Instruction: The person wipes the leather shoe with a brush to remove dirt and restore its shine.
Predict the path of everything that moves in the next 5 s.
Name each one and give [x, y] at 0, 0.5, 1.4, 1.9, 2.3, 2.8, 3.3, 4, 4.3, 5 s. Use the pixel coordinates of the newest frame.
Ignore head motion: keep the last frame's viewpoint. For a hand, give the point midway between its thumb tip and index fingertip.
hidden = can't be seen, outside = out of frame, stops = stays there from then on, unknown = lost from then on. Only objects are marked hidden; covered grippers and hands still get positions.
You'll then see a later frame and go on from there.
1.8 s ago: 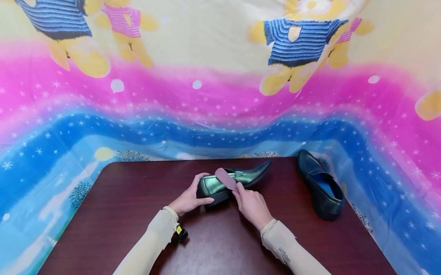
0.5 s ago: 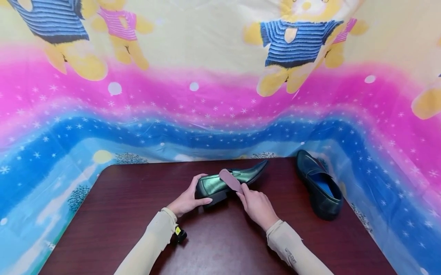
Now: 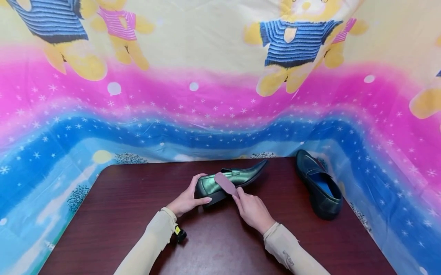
pink shoe brush: [227, 185] [228, 184] [234, 180] [235, 182] [248, 176] [231, 183] [239, 181] [249, 176] [247, 176] [252, 170]
right hand: [238, 198] [240, 198] [245, 194] [247, 195] [257, 190] [242, 197] [250, 195] [258, 191] [257, 189] [261, 180]

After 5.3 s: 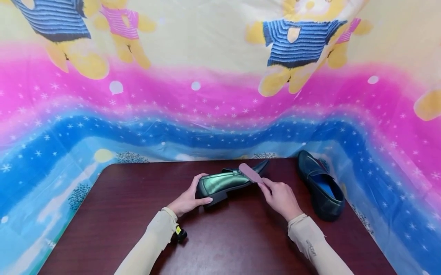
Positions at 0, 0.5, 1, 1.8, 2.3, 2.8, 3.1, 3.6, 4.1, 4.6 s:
dark green leather loafer: [232, 182] [233, 182] [232, 182] [232, 182] [232, 183] [232, 183] [232, 183] [233, 183] [234, 185] [237, 189]
pink shoe brush: [252, 174] [261, 168] [254, 174] [263, 169] [269, 162] [268, 163] [267, 161] [269, 163] [274, 161] [254, 180]
left hand: [211, 187] [212, 187] [212, 187] [212, 187] [213, 188] [213, 188] [213, 188] [213, 188] [213, 191] [213, 197]
right hand: [262, 184] [270, 179] [264, 182] [273, 177] [276, 172] [276, 172] [274, 171] [277, 171] [281, 170] [264, 192]

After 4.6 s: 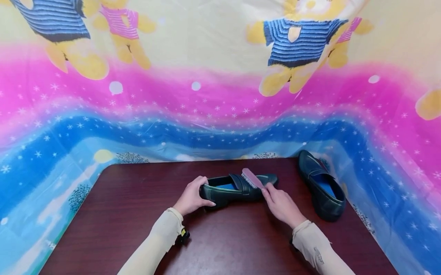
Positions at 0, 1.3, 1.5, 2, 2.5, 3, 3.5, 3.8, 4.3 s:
pink shoe brush: [254, 180] [269, 183] [257, 189] [277, 182] [255, 185] [274, 181] [248, 178] [250, 177] [273, 176]
right hand: [265, 193] [277, 200] [267, 205] [284, 197] [263, 200] [282, 194] [258, 185] [259, 184] [279, 186]

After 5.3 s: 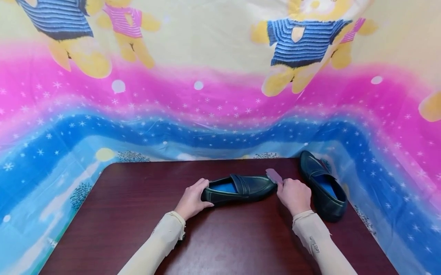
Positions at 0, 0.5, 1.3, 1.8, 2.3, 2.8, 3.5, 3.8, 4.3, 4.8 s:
dark green leather loafer: [239, 189] [239, 189] [239, 189] [238, 176] [234, 184] [234, 192] [235, 190] [236, 188] [234, 181] [233, 179]
pink shoe brush: [276, 177] [249, 176] [276, 177] [269, 172] [257, 170] [255, 175] [253, 178] [252, 177] [235, 179] [220, 185]
left hand: [214, 198] [215, 198] [216, 196] [213, 185] [210, 199] [207, 197] [211, 190] [214, 186] [213, 179] [212, 178]
right hand: [283, 186] [258, 183] [284, 185] [278, 184] [267, 183] [266, 189] [263, 192] [263, 192] [248, 195] [231, 201]

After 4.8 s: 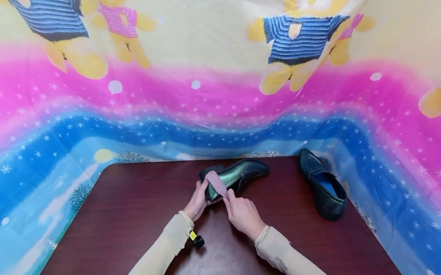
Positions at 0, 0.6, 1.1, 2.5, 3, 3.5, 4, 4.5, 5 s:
pink shoe brush: [218, 185] [232, 179] [243, 173] [249, 172] [250, 170] [252, 168] [261, 168] [243, 169] [262, 166]
right hand: [230, 201] [243, 195] [253, 187] [259, 186] [259, 185] [260, 183] [267, 183] [253, 184] [269, 182]

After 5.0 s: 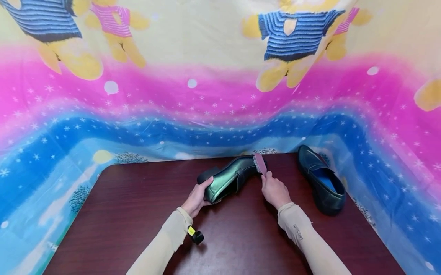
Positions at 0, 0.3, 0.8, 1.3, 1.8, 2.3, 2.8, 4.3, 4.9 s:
pink shoe brush: [260, 163] [261, 164] [260, 163] [265, 165] [256, 162] [268, 165] [257, 162] [267, 164] [269, 165]

